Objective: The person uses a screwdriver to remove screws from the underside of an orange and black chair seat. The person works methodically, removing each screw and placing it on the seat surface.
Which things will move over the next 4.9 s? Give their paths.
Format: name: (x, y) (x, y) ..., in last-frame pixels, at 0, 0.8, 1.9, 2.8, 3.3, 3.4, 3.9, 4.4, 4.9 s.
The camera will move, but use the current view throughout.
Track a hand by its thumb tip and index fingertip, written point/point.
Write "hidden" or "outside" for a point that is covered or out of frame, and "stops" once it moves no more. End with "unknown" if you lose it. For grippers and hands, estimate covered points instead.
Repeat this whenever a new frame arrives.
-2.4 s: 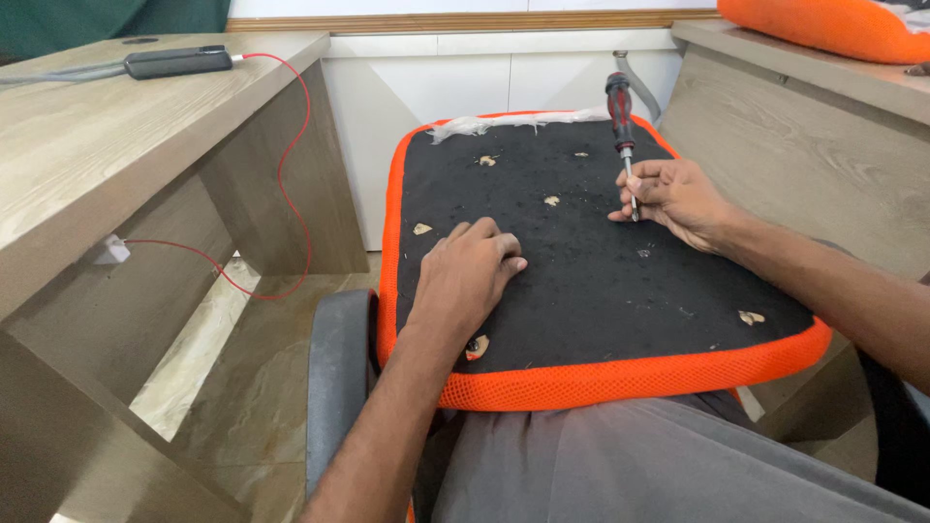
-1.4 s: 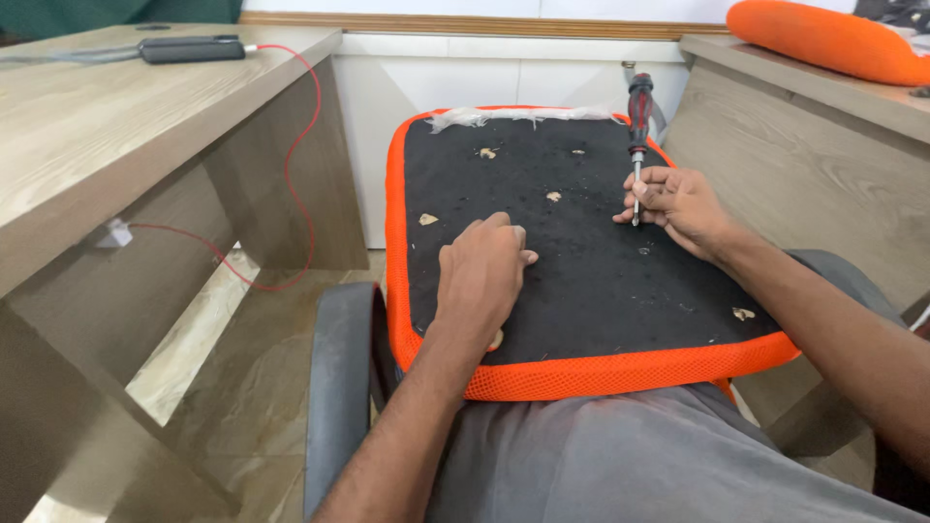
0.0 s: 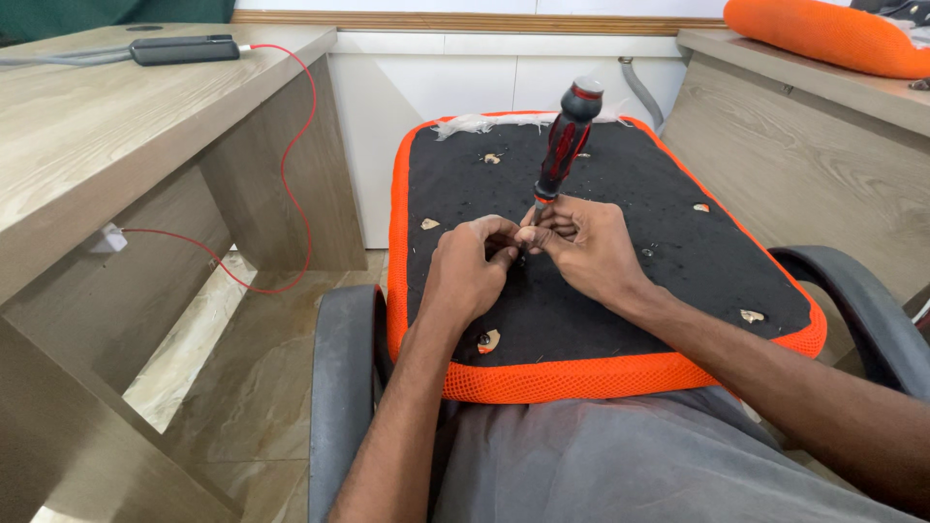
red and black screwdriver: (551, 177) (545, 173) (549, 171) (556, 157) (535, 159) (543, 160) (546, 155) (523, 126) (530, 132)
left hand: (511, 251)/(518, 234) (518, 257)/(523, 234) (526, 260)/(519, 247) (524, 236)/(523, 233) (526, 233)/(520, 229) (525, 236)/(520, 230) (525, 226)/(520, 224) (517, 202)/(509, 201) (519, 205)/(513, 202)
right hand: (523, 230)/(523, 228) (521, 229)/(521, 226) (518, 225)/(530, 231) (521, 211)/(530, 218) (527, 204)/(522, 189) (527, 199)/(524, 192) (526, 197)/(524, 186) (513, 176)/(508, 163) (515, 181)/(513, 172)

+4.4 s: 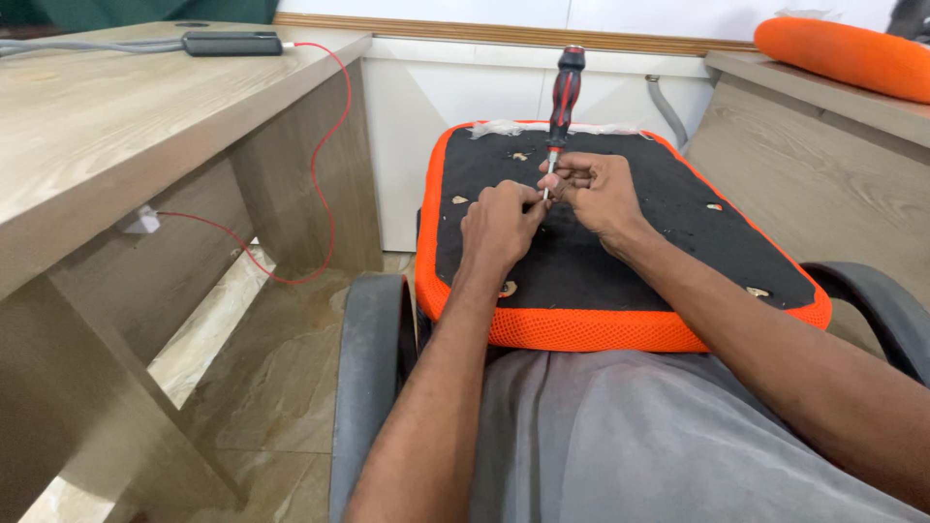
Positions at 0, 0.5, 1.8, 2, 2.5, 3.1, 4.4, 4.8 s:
red and black screwdriver: (558, 132) (566, 138) (571, 147) (560, 150) (572, 149) (580, 152) (579, 144) (581, 142)
left hand: (549, 204)/(540, 204) (551, 207)/(544, 205) (556, 213)/(546, 207) (558, 201)/(556, 193) (556, 207)/(552, 203) (559, 215)/(552, 213) (568, 209)/(548, 213) (564, 204)/(554, 200)
right hand: (545, 180)/(541, 168) (548, 184)/(546, 176) (553, 186)/(553, 181) (550, 190)/(547, 187) (556, 187)/(554, 184) (556, 193)/(553, 184) (572, 160)/(565, 143) (576, 145)/(571, 137)

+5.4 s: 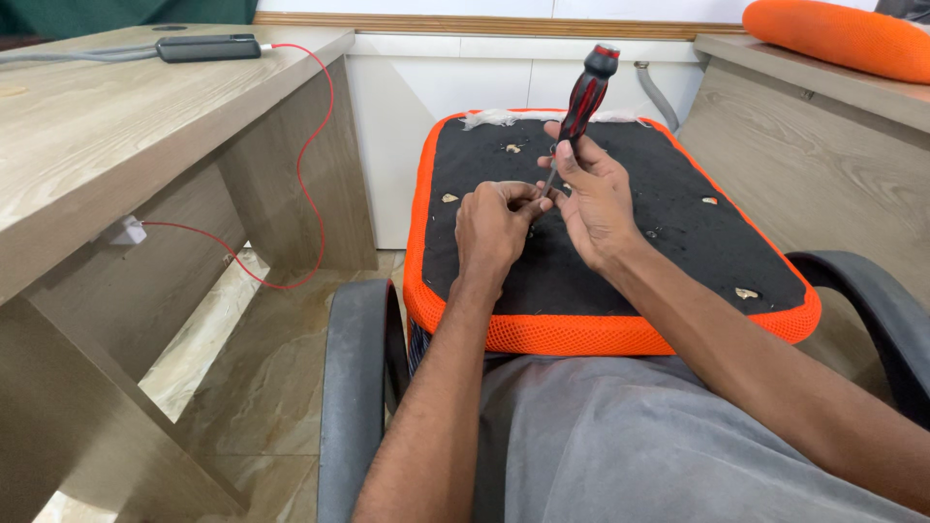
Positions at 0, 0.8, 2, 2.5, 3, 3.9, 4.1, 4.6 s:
red and black screwdriver: (568, 137) (551, 139) (544, 138) (547, 139) (556, 135) (552, 133) stops
left hand: (549, 202)/(542, 194) (545, 194)/(540, 186) (534, 191)/(540, 190) (540, 190)/(541, 186) (544, 189)/(545, 179) (542, 192)/(541, 187) (547, 197)/(531, 194) (551, 190)/(543, 181)

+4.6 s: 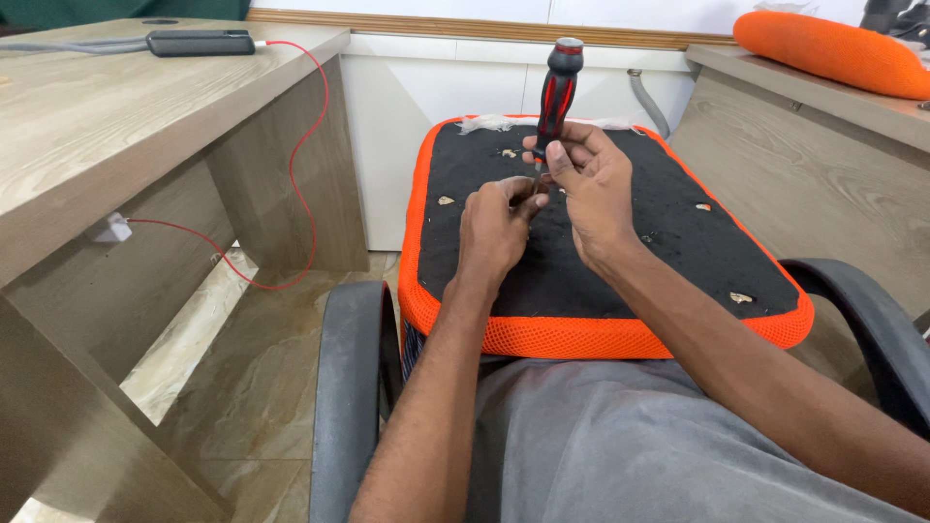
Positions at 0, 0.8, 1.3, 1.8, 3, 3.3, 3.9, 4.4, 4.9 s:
red and black screwdriver: (546, 138) (548, 136) (542, 137) (550, 134) (562, 143) (592, 141) (664, 146) (689, 177) (716, 175)
left hand: (548, 194)/(540, 185) (540, 195)/(535, 194) (552, 202)/(523, 208) (546, 197)/(528, 196) (540, 195)/(528, 191) (546, 234)/(529, 199) (534, 224)/(523, 224) (522, 203)/(498, 215) (480, 187)/(463, 207)
right hand: (548, 144)/(548, 128) (557, 140)/(543, 132) (538, 149)/(533, 135) (543, 145)/(535, 133) (548, 150)/(549, 136) (580, 145)/(576, 137) (634, 143)/(648, 137) (665, 188)/(674, 169) (705, 165)/(698, 185)

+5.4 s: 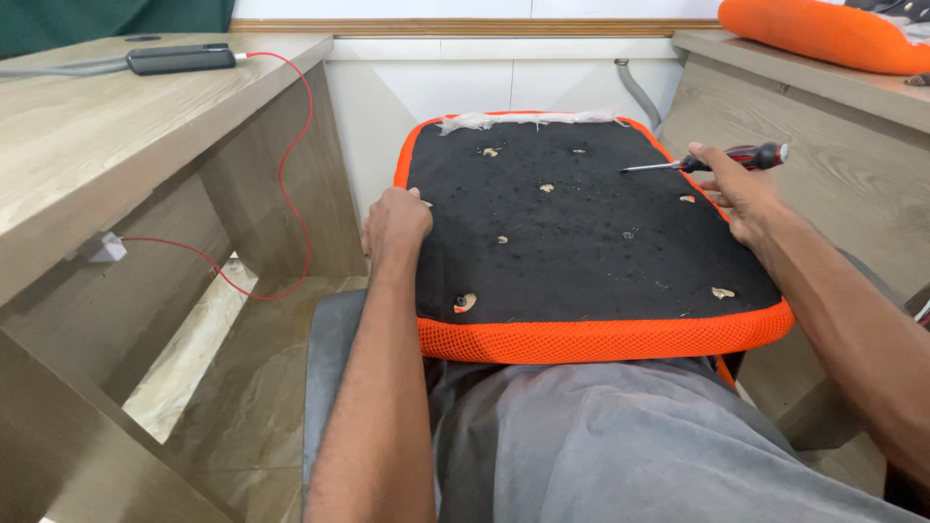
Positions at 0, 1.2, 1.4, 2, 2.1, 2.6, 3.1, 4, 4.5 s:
red and black screwdriver: (705, 161) (692, 165) (685, 160) (685, 155) (678, 153) (642, 141) (625, 130) (643, 141) (626, 142)
orange and black chair seat: (564, 228) (543, 216) (536, 219) stops
small dark metal screw: (628, 235) (628, 235) (628, 235) (628, 235) (628, 235) (605, 224) (603, 221) hidden hidden
left hand: (414, 190)/(405, 206) (425, 145)/(423, 178) (474, 158)/(463, 178) (560, 188)/(555, 190) (572, 191)/(574, 191) (604, 207)/(601, 199) (597, 206)/(596, 199) (613, 206)/(602, 202) (601, 205)/(603, 202)
right hand: (695, 150)/(700, 166) (690, 133)/(694, 159) (689, 130)/(661, 157) (668, 124)/(661, 171) (654, 127)/(647, 173) (617, 125)/(628, 161) (628, 132)/(623, 134) (628, 152)/(618, 137) (626, 155)/(613, 143)

